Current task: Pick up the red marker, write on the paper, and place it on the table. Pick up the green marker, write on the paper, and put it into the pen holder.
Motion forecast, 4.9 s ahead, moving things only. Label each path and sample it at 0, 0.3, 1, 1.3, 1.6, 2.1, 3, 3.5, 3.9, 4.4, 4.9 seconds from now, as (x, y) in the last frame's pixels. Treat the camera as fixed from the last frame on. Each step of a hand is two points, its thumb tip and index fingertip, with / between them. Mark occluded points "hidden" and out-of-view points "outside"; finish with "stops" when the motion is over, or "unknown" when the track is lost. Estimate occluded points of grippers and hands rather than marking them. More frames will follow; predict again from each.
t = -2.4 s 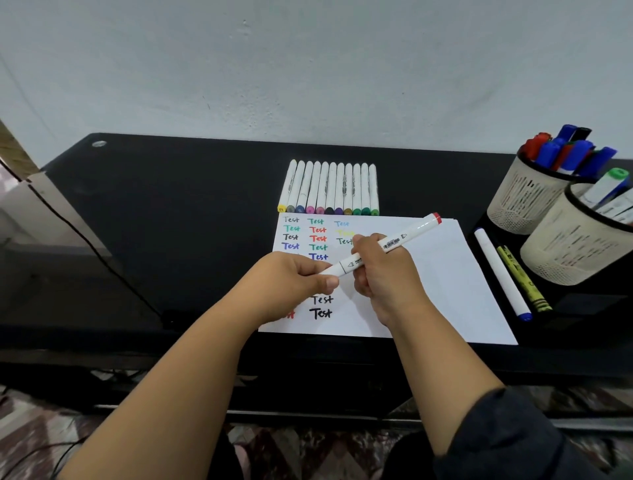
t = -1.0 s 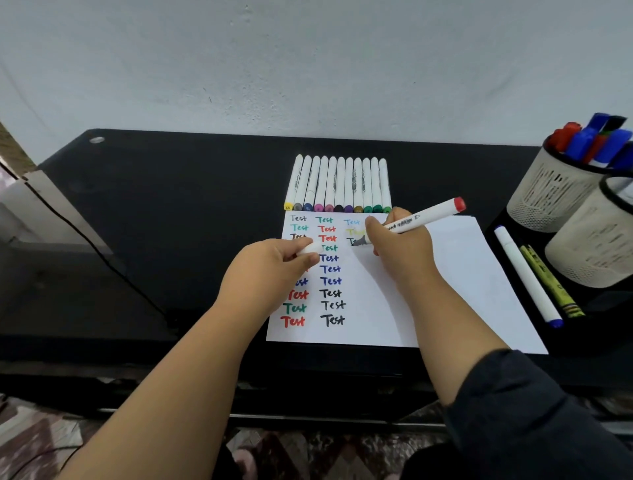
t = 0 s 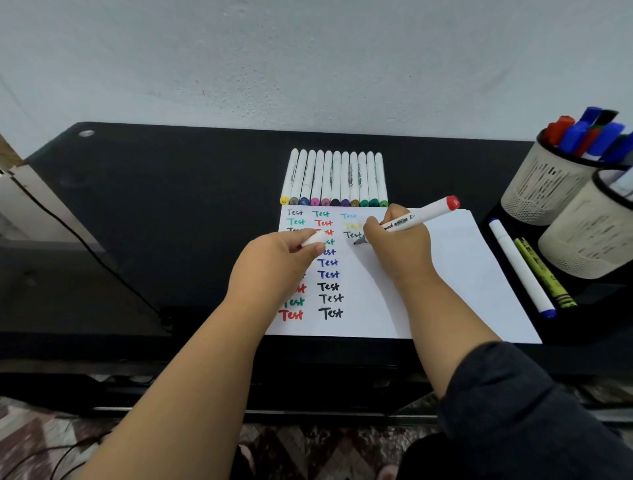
white marker with red ends: (405, 222) (407, 221) (424, 218) (424, 215) (404, 221) (393, 223) (364, 238) (411, 239) (500, 241) (514, 249) (518, 248)
left hand: (320, 236)/(311, 219) (320, 238)/(311, 221) (325, 243)/(319, 224) (342, 250)/(343, 234) (345, 254)/(351, 240) (337, 257)/(341, 241) (305, 241)/(313, 223) (340, 239)/(321, 203) (354, 263)/(332, 229) stops
right hand: (375, 221)/(393, 229) (379, 222)/(396, 229) (387, 221)/(405, 226) (370, 213)/(397, 225) (344, 215)/(373, 234) (355, 216)/(377, 231) (370, 233)/(387, 234) (414, 240)/(418, 239) (508, 271)/(498, 235) (517, 282)/(508, 244) (514, 269)/(508, 242)

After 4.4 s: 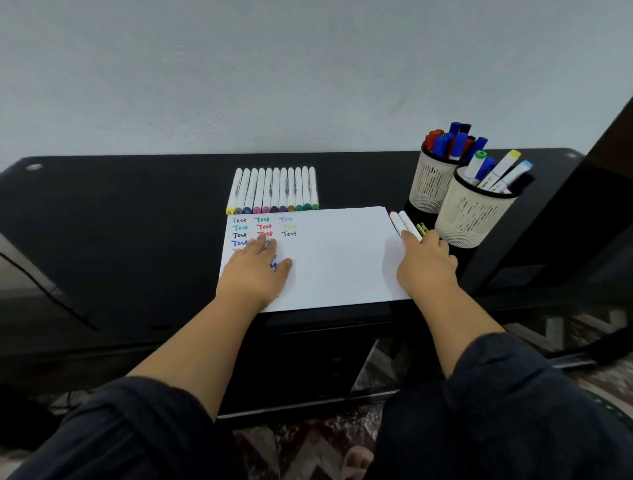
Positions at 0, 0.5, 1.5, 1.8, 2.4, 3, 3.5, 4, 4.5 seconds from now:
white marker with red ends: (401, 228) (403, 227) hidden hidden (408, 242) stops
white marker with green ends: (314, 188) (314, 188) (317, 187) (318, 188) (340, 189) (318, 237) (325, 231) (319, 226) (312, 224)
left hand: (288, 255)/(271, 232) (288, 254)/(271, 232) (281, 248)/(263, 225) (280, 250)/(263, 227) (281, 252)/(264, 226) (285, 249)/(285, 233) (289, 255)/(286, 237) (285, 245)/(281, 229) (274, 246)/(280, 239)
right hand: (416, 256)/(408, 228) (413, 246)/(409, 227) (333, 197)/(313, 185) (328, 196)/(311, 191) (347, 194)/(353, 188) (339, 229)/(331, 227) (302, 224)/(298, 234) (298, 216)/(298, 226) (290, 221)/(295, 229)

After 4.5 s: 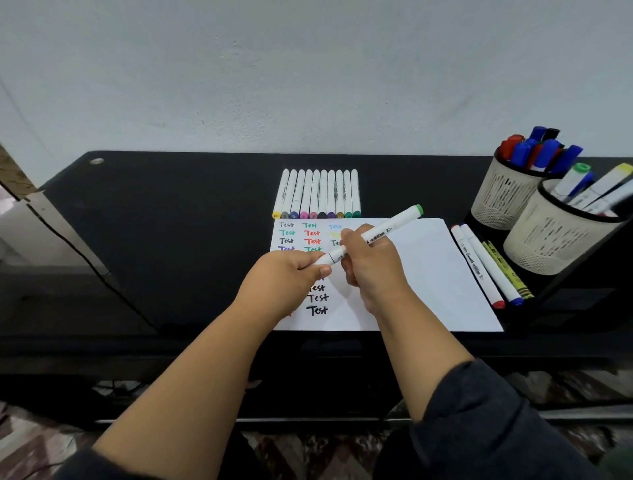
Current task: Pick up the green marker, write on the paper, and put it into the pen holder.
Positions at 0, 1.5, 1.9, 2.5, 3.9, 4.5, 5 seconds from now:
white marker with green ends: (368, 238) (389, 221) (377, 224) (377, 225) (386, 222) (390, 217) (362, 227)
left hand: (326, 259)/(331, 251) (304, 246)/(296, 228) (306, 241)/(300, 222) (308, 242)/(301, 222) (309, 246)/(303, 227) (329, 257)/(332, 235) (320, 248)/(317, 225)
right hand: (344, 232)/(350, 243) (355, 220)/(363, 227) (353, 225)/(370, 234) (355, 230)/(371, 234) (368, 231)/(381, 233) (353, 219)/(372, 229) (329, 212)/(340, 230)

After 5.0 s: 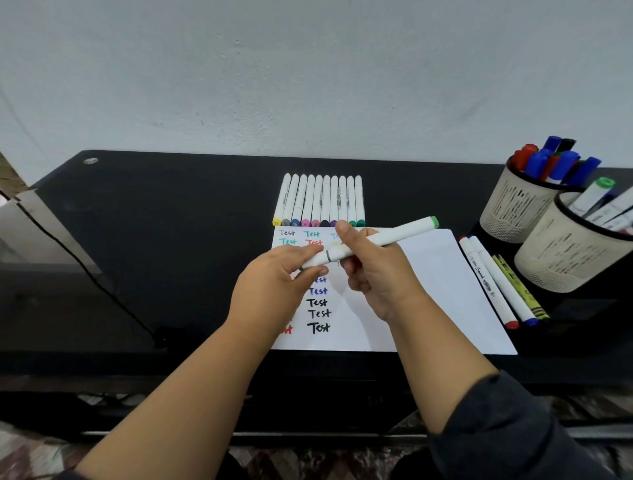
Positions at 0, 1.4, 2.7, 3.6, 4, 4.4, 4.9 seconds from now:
white marker with green ends: (370, 242) (361, 243) (620, 183) (594, 197) (598, 199) stops
left hand: (323, 262)/(321, 236) (330, 260)/(330, 238) (432, 274)/(415, 244) (433, 275)/(416, 245) (430, 274)/(412, 240) (376, 262)/(362, 230) (336, 257)/(327, 225)
right hand: (334, 224)/(345, 244) (369, 253)/(363, 231) (592, 192)/(596, 202) (587, 189)/(590, 184) (589, 194)/(593, 178) (510, 222)/(513, 202) (395, 203)/(385, 188)

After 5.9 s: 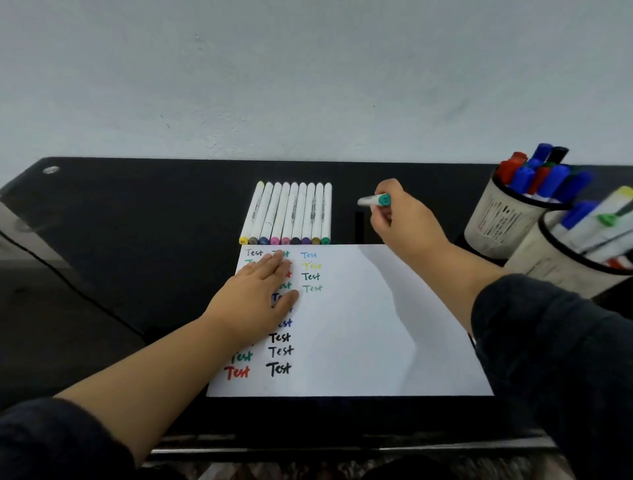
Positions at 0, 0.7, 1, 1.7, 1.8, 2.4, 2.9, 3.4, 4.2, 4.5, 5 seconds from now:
white marker with teal-green ends: (375, 200) (358, 275) (336, 301) (339, 303) (341, 302) (380, 280) (365, 271) (359, 277) (365, 279) (367, 279) (374, 276)
left hand: (298, 286)/(291, 249) (302, 304)/(303, 295) (290, 345)/(297, 346) (290, 345)/(293, 354) (295, 345)/(297, 355) (265, 323)/(266, 343) (263, 308)/(266, 300) (261, 299)/(258, 284) (266, 299)/(265, 285) stops
right hand: (373, 204)/(373, 192) (385, 259)/(375, 263) (347, 276)/(335, 293) (313, 289)/(315, 313) (316, 289)/(319, 313) (353, 258)/(343, 276) (332, 266)/(349, 282) (326, 274)/(344, 285) (337, 279)/(354, 288) (340, 280)/(356, 288) (346, 278)/(361, 287)

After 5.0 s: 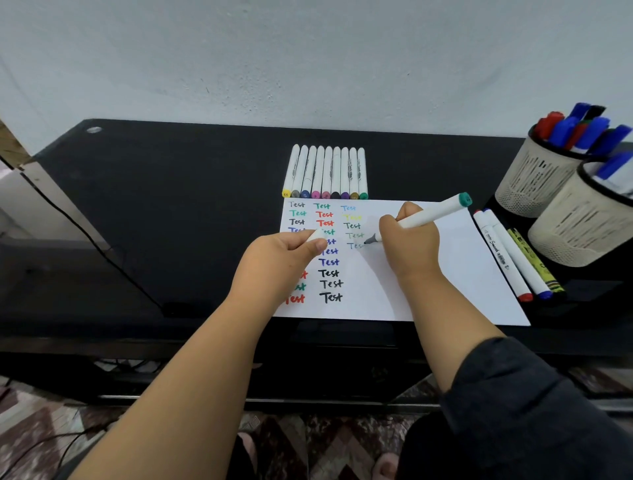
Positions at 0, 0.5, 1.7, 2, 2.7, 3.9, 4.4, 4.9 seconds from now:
white marker with teal-green ends: (417, 219) (429, 215) (393, 223) (393, 225) (392, 207) outside (630, 164) (631, 166)
left hand: (322, 232)/(318, 226) (329, 242)/(323, 228) (344, 254)/(346, 260) (343, 259)/(346, 268) (360, 241)/(361, 235) (428, 241)/(406, 211) stops
right hand: (388, 223)/(407, 226) (391, 213)/(413, 221) (337, 225)/(372, 235) (335, 232)/(372, 238) (384, 226)/(378, 190) (629, 157)/(627, 180) (619, 160)/(619, 156) (623, 158)/(622, 131)

